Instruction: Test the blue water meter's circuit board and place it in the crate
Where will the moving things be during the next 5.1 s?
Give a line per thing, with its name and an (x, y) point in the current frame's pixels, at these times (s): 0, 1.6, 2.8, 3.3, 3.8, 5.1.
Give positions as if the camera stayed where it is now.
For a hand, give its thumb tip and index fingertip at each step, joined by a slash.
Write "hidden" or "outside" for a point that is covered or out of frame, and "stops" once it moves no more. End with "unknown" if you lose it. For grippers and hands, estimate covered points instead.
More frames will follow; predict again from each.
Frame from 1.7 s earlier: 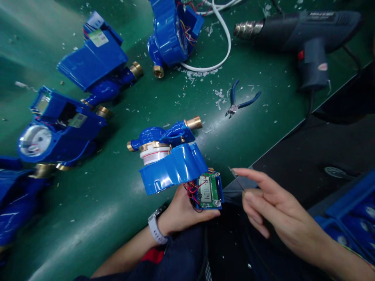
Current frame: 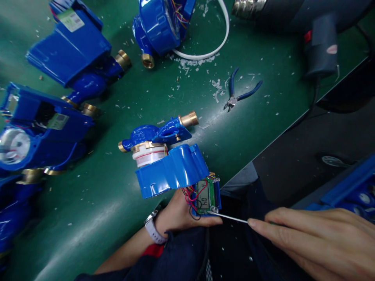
screwdriver with dark green handle: hidden (250, 225) hidden hidden hidden (237, 226)
left hand: (223, 223)/(215, 176) (217, 215)/(211, 180) (223, 228)/(216, 186) (218, 219)/(215, 187) (219, 219)/(216, 186) (219, 226)/(213, 182)

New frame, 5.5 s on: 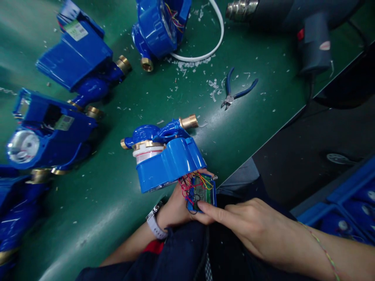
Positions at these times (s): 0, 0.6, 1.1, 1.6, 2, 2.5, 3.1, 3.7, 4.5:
screwdriver with dark green handle: hidden hidden hidden hidden hidden hidden (249, 186) (258, 192) (227, 240)
left hand: (218, 214)/(213, 178) (221, 219)/(212, 176) (223, 223)/(214, 178) (222, 221)/(212, 175) (222, 220)/(211, 177) (221, 214)/(209, 174) (221, 221)/(208, 166) (215, 238)/(210, 170) unknown
right hand: (233, 220)/(198, 204) (225, 217)/(199, 201) (232, 215)/(201, 202) (240, 218)/(200, 203) (235, 219)/(200, 204) (231, 216)/(200, 199) (243, 183)/(230, 182) (248, 203)/(252, 211) (231, 241)/(210, 241)

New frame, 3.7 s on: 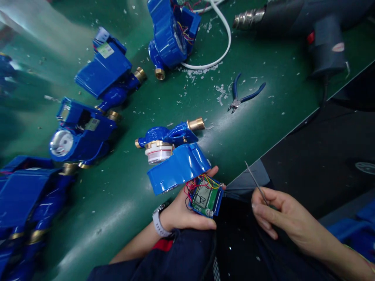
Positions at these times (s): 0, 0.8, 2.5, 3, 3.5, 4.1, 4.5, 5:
circuit board with LCD in blue tray: (206, 197) hidden (179, 204) (175, 210) (174, 209) (178, 208) (177, 205) (177, 204)
screwdriver with dark green handle: (262, 194) (229, 236) (196, 199) (193, 198) (190, 196) (191, 199) (188, 194) (186, 197)
right hand: (250, 202)/(257, 213) (233, 239)/(212, 233) (214, 215)/(187, 205) unknown

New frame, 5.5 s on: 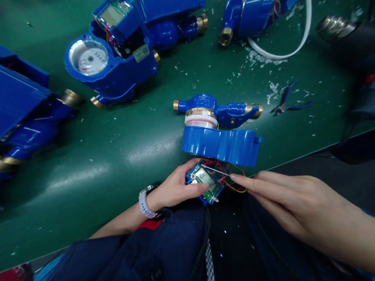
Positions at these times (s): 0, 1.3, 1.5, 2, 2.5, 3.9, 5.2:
screwdriver with dark green handle: (237, 178) (230, 182) (229, 180) (229, 179) (230, 179) (231, 170) (238, 172)
left hand: (211, 186)/(213, 164) (203, 184)/(210, 164) (203, 183)/(209, 164) (203, 183)/(208, 166) (204, 183)/(210, 165) (204, 188)/(211, 163) (208, 192)/(218, 165)
right hand: (260, 189)/(233, 179) (260, 201)/(225, 180) (264, 197)/(224, 179) (253, 189)/(224, 177) (252, 188)/(223, 177) (242, 175)/(222, 170) (269, 183)/(234, 179)

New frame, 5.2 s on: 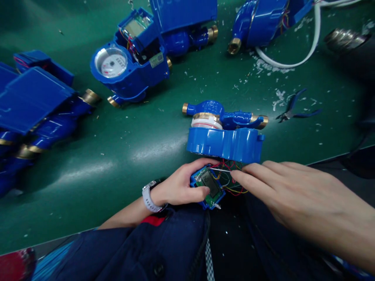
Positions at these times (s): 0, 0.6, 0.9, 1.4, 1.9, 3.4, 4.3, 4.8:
circuit board with LCD in blue tray: (208, 187) (209, 188) (210, 188) (214, 191) (213, 188) (223, 193) hidden hidden
screwdriver with dark green handle: (240, 173) (238, 167) (246, 166) (240, 171) (296, 160) (242, 178) hidden hidden
left hand: (209, 191)/(220, 166) (212, 192)/(223, 166) (212, 191)/(224, 165) (215, 193)/(228, 168) (216, 192)/(226, 163) (226, 202)/(227, 163) (215, 167)/(213, 161) unknown
right hand: (270, 186)/(236, 180) (258, 177)/(228, 174) (248, 169)/(232, 175) (251, 174)/(236, 176) (296, 154)/(290, 147) (271, 181)/(246, 178) unknown

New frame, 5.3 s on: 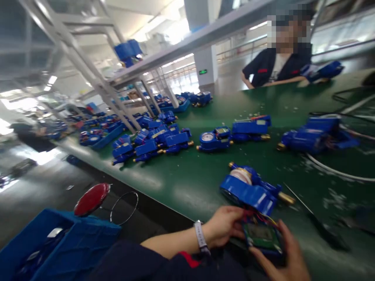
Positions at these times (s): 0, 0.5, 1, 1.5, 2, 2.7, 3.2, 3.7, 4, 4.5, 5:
blue water meter: (251, 192) (251, 192) (251, 192) (252, 189) (257, 188) (256, 188) (246, 178) (244, 179) (244, 178) (244, 179) (247, 186)
circuit board with LCD in blue tray: (264, 237) (260, 236) (260, 234) (260, 235) (268, 237) (296, 233) (297, 192) (257, 159) (259, 163) (257, 162) (262, 168)
left hand: (251, 211)/(254, 217) (239, 212)/(239, 220) (238, 230)/(238, 227) (234, 203)/(235, 197) (254, 202)/(260, 176) (278, 182)/(270, 172) (255, 164)/(253, 164) (241, 164)/(245, 160) (239, 163)/(244, 160) (238, 162)/(244, 160) (240, 168)/(242, 163)
right hand: (257, 245)/(281, 222) (260, 250)/(277, 225) (267, 249)/(277, 226) (278, 249)/(278, 225) (291, 244)/(282, 223) (325, 245)/(312, 224) (290, 204)/(304, 178) (265, 169)/(255, 146) (268, 172)/(256, 148) (262, 167)/(256, 151) (269, 162)/(269, 153)

